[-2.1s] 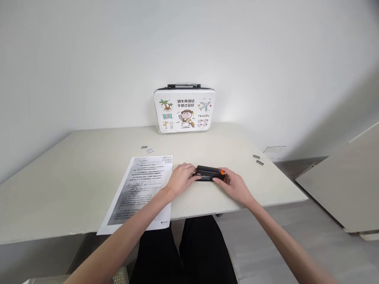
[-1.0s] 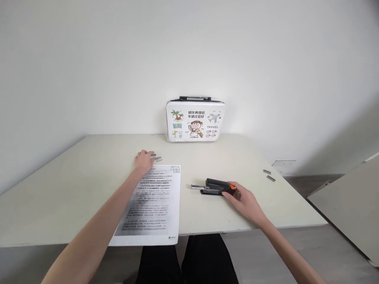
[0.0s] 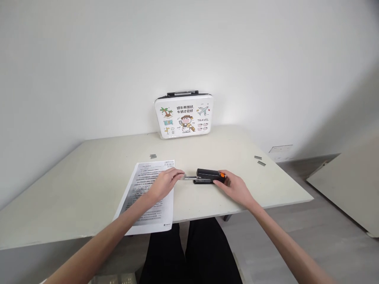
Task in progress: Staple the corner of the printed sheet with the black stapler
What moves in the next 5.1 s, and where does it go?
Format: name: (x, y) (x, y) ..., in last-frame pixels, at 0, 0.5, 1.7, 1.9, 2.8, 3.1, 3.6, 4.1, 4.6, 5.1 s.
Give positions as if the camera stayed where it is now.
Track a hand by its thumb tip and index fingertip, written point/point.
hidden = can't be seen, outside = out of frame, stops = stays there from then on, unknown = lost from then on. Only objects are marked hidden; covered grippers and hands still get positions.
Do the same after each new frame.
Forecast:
black stapler with orange button: (209, 176) (210, 175) (210, 181) (210, 183) (210, 185) (209, 185) (210, 185) (210, 183) (200, 184) (200, 185)
printed paper sheet: (147, 195) (147, 195) (147, 195) (147, 195) (149, 196) (155, 212) (167, 226) (182, 234) (183, 235) (183, 237)
left hand: (183, 174)/(185, 175) (190, 174)/(192, 174) (189, 195)/(191, 191) (196, 194)/(197, 190) (167, 166)/(166, 163) (176, 180)/(169, 171) (183, 182)/(179, 178) (190, 186)/(187, 181) stops
right hand: (216, 180)/(217, 175) (217, 179)/(217, 175) (218, 183)/(217, 177) (217, 185)/(217, 178) (215, 187)/(216, 180) (215, 187)/(215, 181) (215, 188)/(216, 181) (214, 186)/(215, 181) (191, 169)/(191, 176) (189, 171)/(191, 176)

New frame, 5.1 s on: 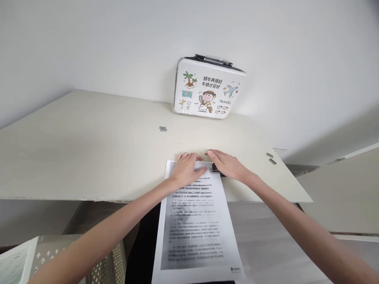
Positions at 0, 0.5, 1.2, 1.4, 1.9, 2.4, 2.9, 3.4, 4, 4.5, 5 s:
black stapler with orange button: (216, 169) (215, 169) (215, 168) (216, 169) (215, 168) (214, 169) (236, 167) (223, 172) (243, 169) (257, 164) (254, 164)
printed paper sheet: (194, 215) (194, 215) (195, 215) (195, 215) (195, 215) (195, 215) (193, 215) (182, 203) (181, 192) (226, 149) (244, 154)
left hand: (206, 168)/(202, 162) (206, 168)/(202, 163) (205, 168)/(202, 163) (205, 168)/(202, 163) (205, 168)/(202, 163) (206, 169)/(203, 163) (201, 167)/(202, 162) (191, 157)/(190, 154) (160, 201)/(170, 179) (220, 158)/(218, 146) (226, 150)/(224, 144)
right hand: (210, 151)/(205, 157) (209, 153)/(205, 160) (209, 152)/(205, 158) (210, 151)/(205, 157) (209, 151)/(205, 158) (209, 154)/(205, 159) (205, 158)/(201, 154) (221, 175)/(221, 170) (241, 171)/(241, 168) (260, 167)/(259, 163) (256, 166)/(256, 162)

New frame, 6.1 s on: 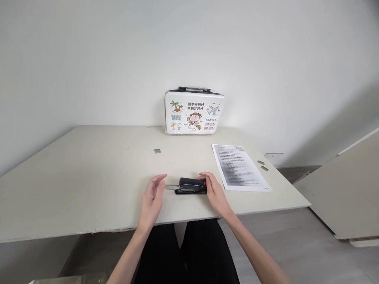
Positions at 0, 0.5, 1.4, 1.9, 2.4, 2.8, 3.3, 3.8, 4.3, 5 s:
black stapler with orange button: (192, 186) (193, 187) (208, 194) (212, 192) (223, 190) (219, 190) (199, 180) (157, 159) (158, 152) (158, 152)
silver strip of staples: hidden hidden hidden hidden hidden hidden hidden (136, 193) (153, 190) (255, 169)
left hand: (164, 181)/(166, 177) (161, 180)/(163, 176) (177, 180)/(184, 175) (183, 181)/(190, 177) (187, 189)/(183, 177) (201, 199)/(200, 185) (141, 180)/(139, 176) (134, 184)/(134, 180) (147, 181)/(153, 176) (173, 172)/(173, 174)
right hand: (207, 177)/(200, 175) (194, 190)/(193, 182) (210, 203)/(203, 205) (215, 202)/(209, 203) (226, 198)/(221, 190) (218, 196)/(218, 188) (197, 183)/(199, 177) (157, 161)/(160, 155) (166, 182)/(166, 175) (257, 171)/(254, 170)

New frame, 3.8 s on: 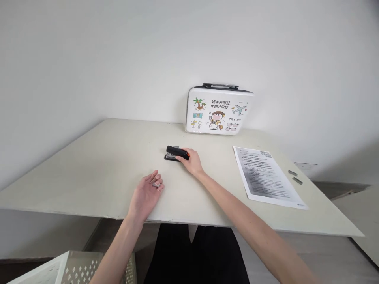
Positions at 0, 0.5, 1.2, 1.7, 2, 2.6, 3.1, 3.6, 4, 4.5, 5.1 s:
black stapler with orange button: (176, 154) (184, 146) stops
silver strip of staples: (156, 185) (173, 184) (288, 178) (304, 183) stops
left hand: (155, 176)/(156, 172) (168, 174)/(173, 170) (194, 169)/(193, 171) (180, 168)/(179, 171) (181, 169)/(180, 172) (182, 170)/(181, 173) (180, 170)/(180, 173) stops
right hand: (177, 156)/(179, 150) (186, 179)/(187, 171) (291, 180)/(287, 178) (310, 187)/(312, 184) (303, 189)/(300, 187) (307, 190)/(304, 184) (307, 189)/(304, 183) (309, 191)/(304, 185) (303, 188)/(305, 186) (298, 189)/(303, 187) (301, 189)/(298, 186)

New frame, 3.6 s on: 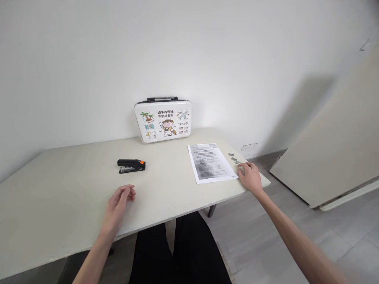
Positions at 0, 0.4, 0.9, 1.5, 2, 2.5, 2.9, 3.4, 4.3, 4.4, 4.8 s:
left hand: (130, 187)/(133, 189) (130, 187)/(134, 190) (131, 187)/(134, 190) (130, 187)/(134, 189) (130, 187)/(134, 189) (130, 187)/(134, 189) (131, 187)/(134, 190) (131, 188)/(135, 190) (145, 173)/(140, 168) (143, 172)/(138, 167) (142, 176)/(139, 170)
right hand: (240, 169)/(238, 166) (235, 168)/(238, 166) (233, 170)/(237, 167) (235, 169)/(235, 168) (235, 170)/(234, 168) (235, 170)/(234, 167) (235, 170)/(234, 168) (235, 171)/(234, 167) (236, 171)/(234, 167) (235, 171)/(233, 167) (228, 178)/(224, 175)

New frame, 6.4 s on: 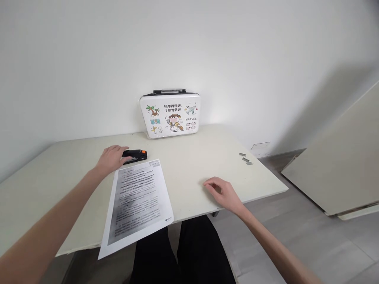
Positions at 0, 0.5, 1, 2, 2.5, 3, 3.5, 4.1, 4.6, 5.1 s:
black stapler with orange button: (134, 155) (141, 155) (195, 182) (198, 186) (196, 186) (198, 184) stops
left hand: (132, 156)/(129, 149) (135, 156)/(133, 151) (191, 182)/(189, 176) (157, 195)/(155, 178) (190, 191)/(189, 186) (171, 192)/(170, 189) (140, 156)/(140, 156) (144, 158)/(144, 159) (142, 159)/(144, 159) (145, 156)/(146, 155)
right hand: (209, 185)/(205, 188) (208, 185)/(204, 187) (215, 176)/(210, 175) (214, 175)/(207, 177) (211, 178)/(206, 177) (203, 187)/(205, 178) stops

